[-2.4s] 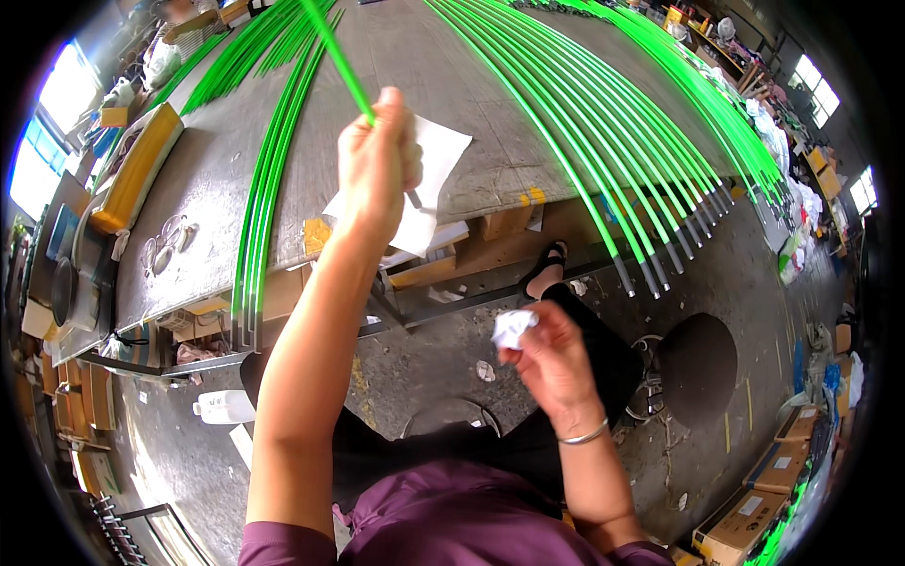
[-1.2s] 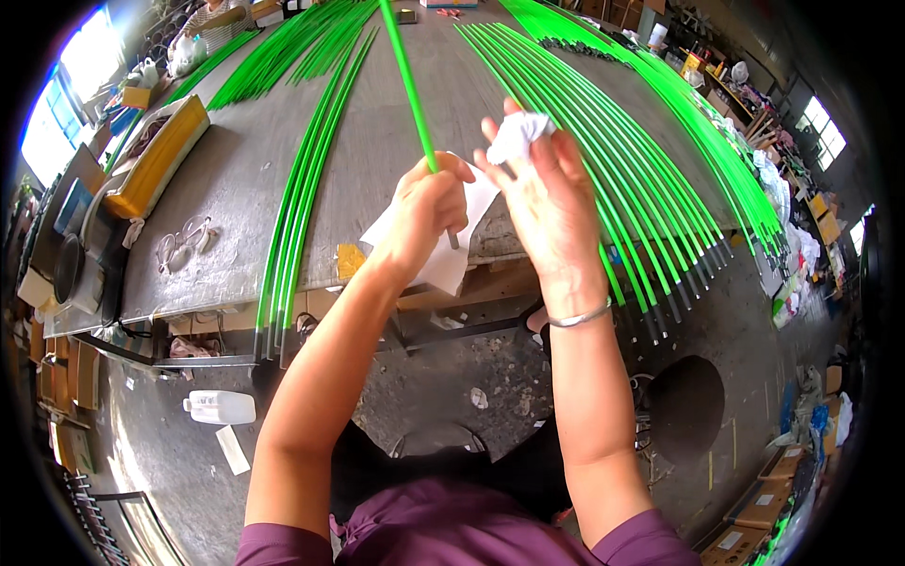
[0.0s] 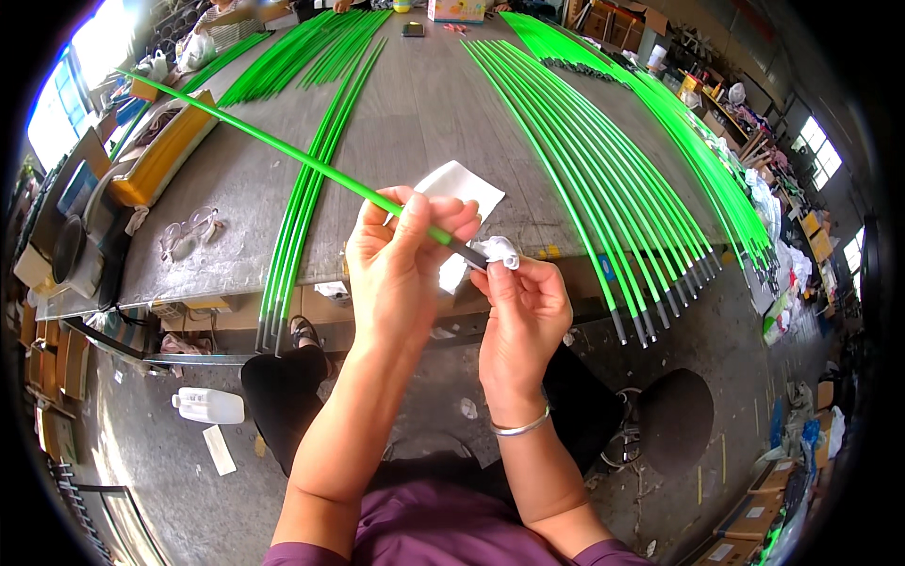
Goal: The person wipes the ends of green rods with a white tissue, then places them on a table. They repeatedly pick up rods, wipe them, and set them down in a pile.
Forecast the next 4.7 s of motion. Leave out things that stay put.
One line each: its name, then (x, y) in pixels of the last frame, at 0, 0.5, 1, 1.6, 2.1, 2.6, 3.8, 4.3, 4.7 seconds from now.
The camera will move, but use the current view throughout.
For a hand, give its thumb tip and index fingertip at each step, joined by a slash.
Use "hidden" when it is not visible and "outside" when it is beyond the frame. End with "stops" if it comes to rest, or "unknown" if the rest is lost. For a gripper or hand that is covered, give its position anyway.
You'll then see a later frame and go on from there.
green rod with dark tip: (283, 147) (272, 119) (304, 145) (287, 176) stops
green rod with dark tip: (554, 167) (554, 167) (554, 167) (554, 167) (565, 189) (389, 93) (282, 142) (244, 175) (248, 160)
small crumpled white tissue: (496, 253) (462, 296) (479, 368) (511, 399) (527, 406) (507, 401) (491, 271) (487, 290) (471, 303)
left hand: (416, 197)/(418, 197) (332, 184)/(359, 163) (256, 270)/(256, 234) (588, 310)/(578, 308) (577, 301)/(585, 287) (423, 151)/(427, 202) (345, 177)/(382, 213) (338, 205)/(387, 259) (328, 212)/(380, 266)
right hand: (496, 267)/(508, 262) (471, 305)/(472, 299) (486, 373)/(488, 368) (520, 405)/(522, 403) (535, 409)/(536, 406) (514, 404)/(518, 406) (489, 287)/(509, 282) (481, 304)/(497, 301) (487, 304)/(491, 307)

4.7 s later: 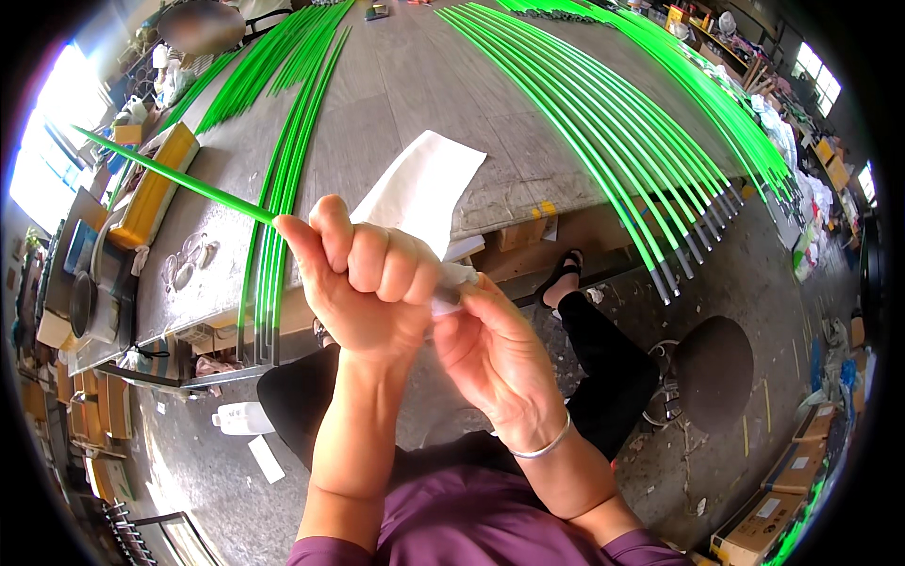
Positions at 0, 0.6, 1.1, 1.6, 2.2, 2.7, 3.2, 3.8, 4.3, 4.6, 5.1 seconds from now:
green rod with dark tip: (198, 187) (381, 79) (409, 41) (453, 25) (316, 88) (246, 151) (340, 118) (90, 303) (73, 336) (64, 356) (51, 392)
small crumpled white tissue: (452, 283) (449, 186) (320, 109) (368, 99) (474, 179) (434, 239) (445, 254) (488, 366) (420, 397) (738, 436) hidden
left hand: (274, 219)/(336, 263) (422, 126)/(439, 154) (455, 174)/(444, 139) (464, 165)/(464, 147) (441, 207)/(449, 207) (403, 232)/(404, 238) (418, 238)/(431, 245) (96, 334)/(118, 284) unknown
right hand: (470, 282)/(476, 284) (455, 186)/(453, 156) (330, 111)/(337, 103) (382, 102)/(382, 91) (498, 178)/(490, 154) (471, 235)/(468, 225) (476, 251)/(477, 229) (498, 369)/(500, 355) (440, 412)/(448, 383) (738, 453)/(760, 442) (677, 482)/(690, 462)

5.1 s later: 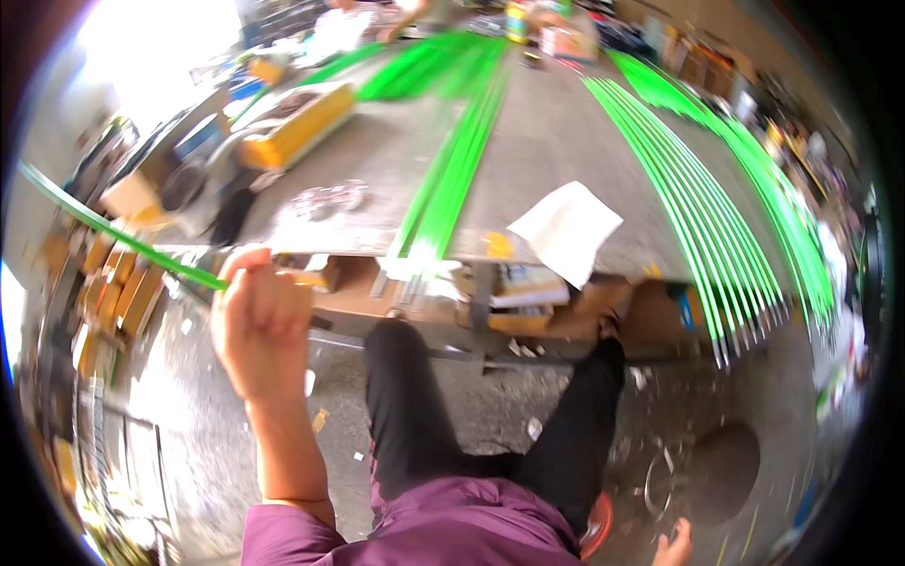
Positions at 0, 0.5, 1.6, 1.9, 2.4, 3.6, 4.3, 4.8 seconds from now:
green rod with dark tip: (127, 241) (97, 376) (139, 337) (140, 342) (137, 351) hidden hidden hidden
larger white tissue: (264, 180) (264, 180) (256, 187) (246, 176) (210, 172) hidden hidden (170, 211)
left hand: (236, 275)/(263, 250) (181, 372)/(197, 366) (177, 318)/(188, 295) stops
right hand: (672, 538)/(688, 523) (637, 282)/(628, 226) (271, 180)/(269, 185) (253, 171)/(254, 168) (214, 164)/(221, 158) (186, 207)/(184, 206) (187, 206)/(187, 203) (178, 201)/(175, 201)

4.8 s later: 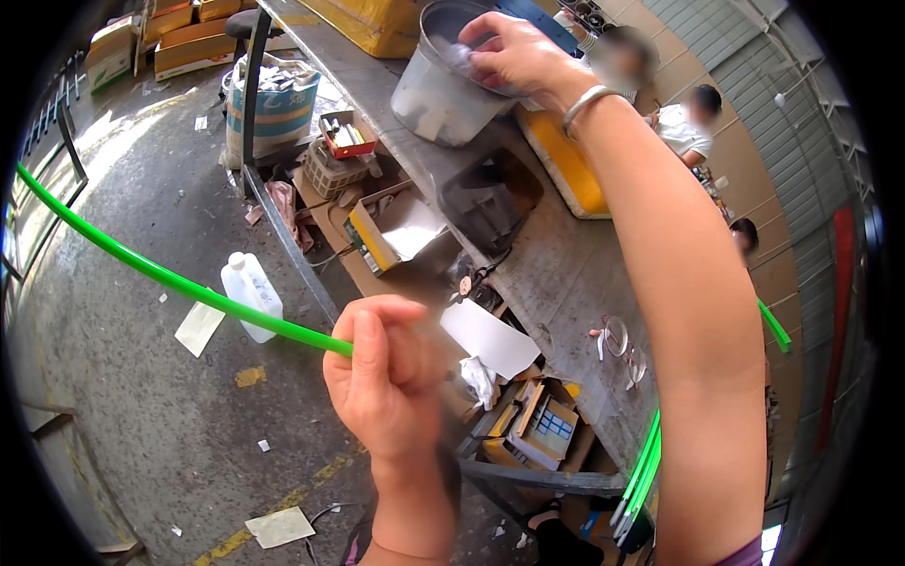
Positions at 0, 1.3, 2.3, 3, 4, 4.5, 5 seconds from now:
green rod with dark tip: hidden (635, 423) (735, 520) (729, 521) (717, 532) (726, 421) (704, 432)
larger white tissue: (458, 57) (756, 325) outside outside outside outside outside
right hand: (471, 62)/(462, 54) (777, 336)/(766, 316) outside outside outside outside outside

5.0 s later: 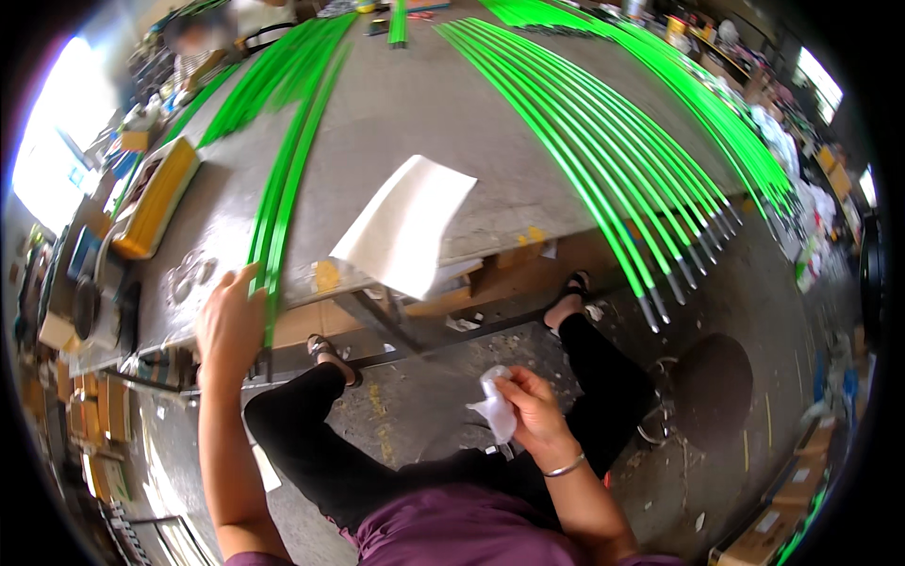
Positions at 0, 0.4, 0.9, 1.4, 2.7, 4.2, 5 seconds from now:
green rod with dark tip: (271, 184) (255, 220) stops
green rod with dark tip: (566, 167) (566, 167) (564, 197) (316, 89) (335, 110) (273, 164) (275, 185)
larger white tissue: (495, 405) (498, 415) (522, 413) (509, 413) (499, 400) (439, 343) (447, 383)
left hand: (256, 293)/(253, 266) (581, 311)/(573, 303) (609, 257)/(609, 259) (330, 131)/(372, 190) (356, 163)/(385, 215) (315, 220)/(368, 268) (324, 260)/(382, 312)
right hand: (497, 384)/(495, 377) (502, 388)/(500, 385) (535, 391)/(529, 388) (517, 391)/(513, 388) (506, 380)/(503, 377) (459, 341)/(470, 324) (466, 343)/(468, 329)

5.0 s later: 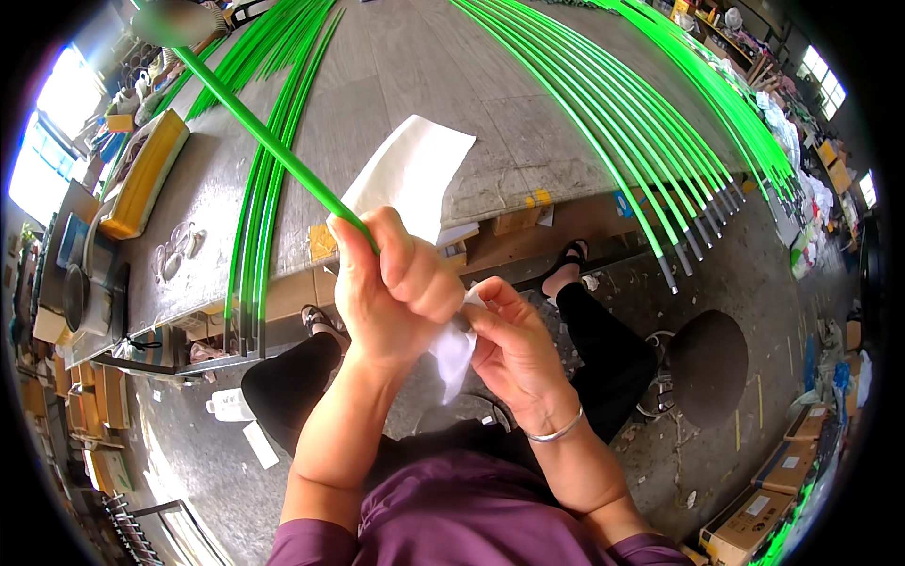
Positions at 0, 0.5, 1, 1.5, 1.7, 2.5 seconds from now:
green rod with dark tip: (269, 141) (340, 75) outside (393, 3) (402, 14) (341, 74)
larger white tissue: (452, 351) (524, 310) (326, 126) (307, 110) (302, 96) (491, 155)
left hand: (322, 218)/(386, 274) (389, 136)/(407, 163) (448, 140)/(434, 89) (457, 159)/(441, 121) (451, 191)/(444, 143) (408, 153)/(423, 153)
right hand: (472, 308)/(474, 293) (508, 302)/(512, 280) (318, 87)/(318, 65) (290, 89)/(299, 76) (295, 91)/(303, 76) (500, 106)/(486, 99)

